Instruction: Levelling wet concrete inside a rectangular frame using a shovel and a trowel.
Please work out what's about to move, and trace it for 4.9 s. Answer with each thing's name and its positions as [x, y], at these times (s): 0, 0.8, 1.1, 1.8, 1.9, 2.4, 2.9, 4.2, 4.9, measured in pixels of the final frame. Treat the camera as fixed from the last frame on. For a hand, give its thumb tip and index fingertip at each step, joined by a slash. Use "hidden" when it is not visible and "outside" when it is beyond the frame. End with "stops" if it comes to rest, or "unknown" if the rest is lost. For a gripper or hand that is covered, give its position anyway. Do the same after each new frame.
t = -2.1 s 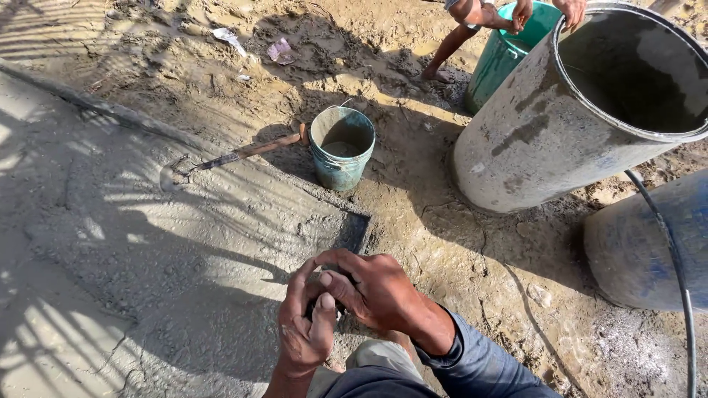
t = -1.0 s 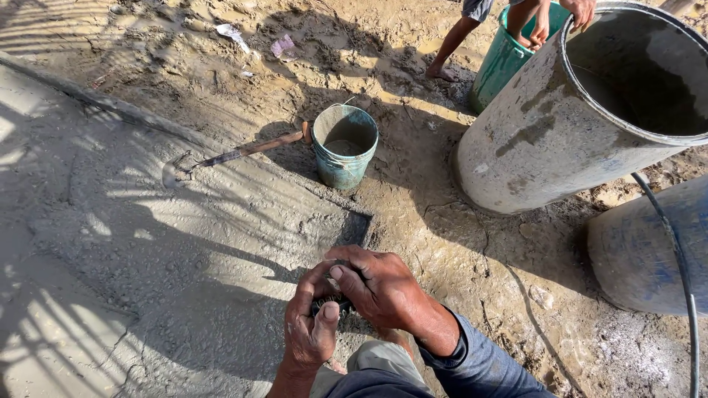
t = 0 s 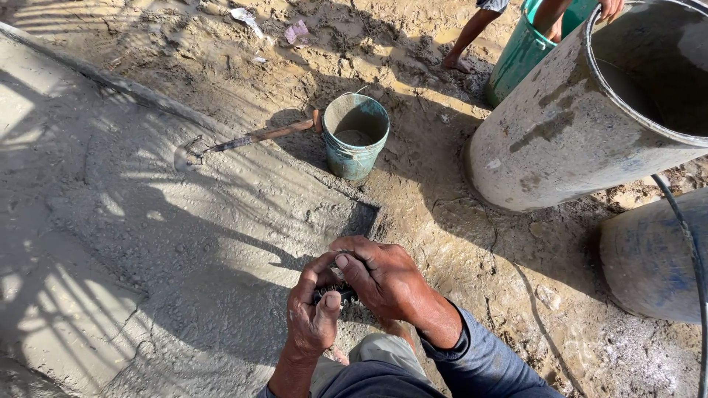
shovel with black D-grip: [333, 292] [336, 291] [334, 289] [368, 323] [366, 319] [430, 279] [355, 250] [315, 210] [344, 223]
left hand: [333, 295]/[334, 253] [339, 292]/[338, 251] [303, 307]/[311, 265] outside outside outside [273, 370]/[277, 375] [309, 351]/[315, 356] [322, 350]/[323, 355]
right hand: [341, 263]/[333, 250] [345, 262]/[337, 247] [358, 254]/[350, 243] [414, 292]/[411, 272] [413, 286]/[412, 270] [492, 238]/[493, 236] [413, 209]/[409, 200] [344, 192]/[336, 182] [387, 205]/[376, 201]

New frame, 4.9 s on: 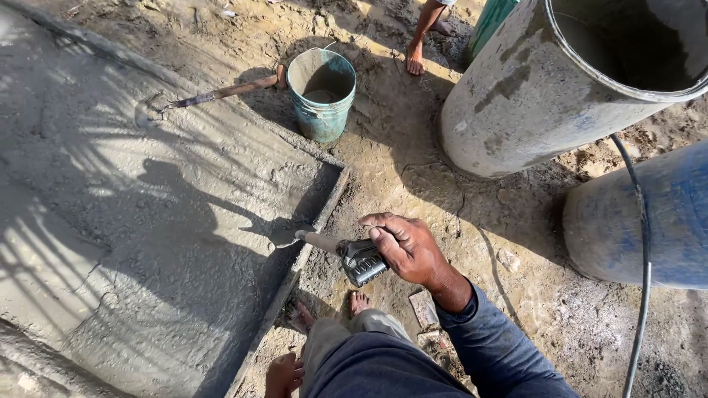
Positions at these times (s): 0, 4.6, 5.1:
shovel with black D-grip: [329, 244] [339, 232] [336, 231]
right hand: [374, 231]/[363, 224] [388, 216]/[376, 212] [386, 214]/[375, 208]

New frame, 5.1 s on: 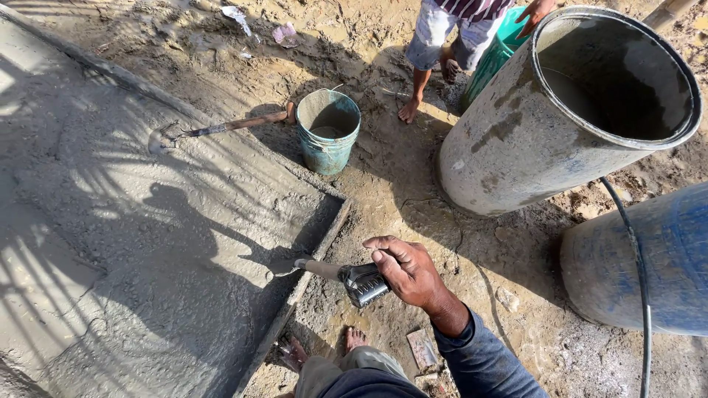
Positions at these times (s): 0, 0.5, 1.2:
shovel with black D-grip: [329, 271] [317, 275] [311, 255]
right hand: [376, 253]/[366, 247] [368, 255]/[356, 248] [363, 232]/[354, 226]

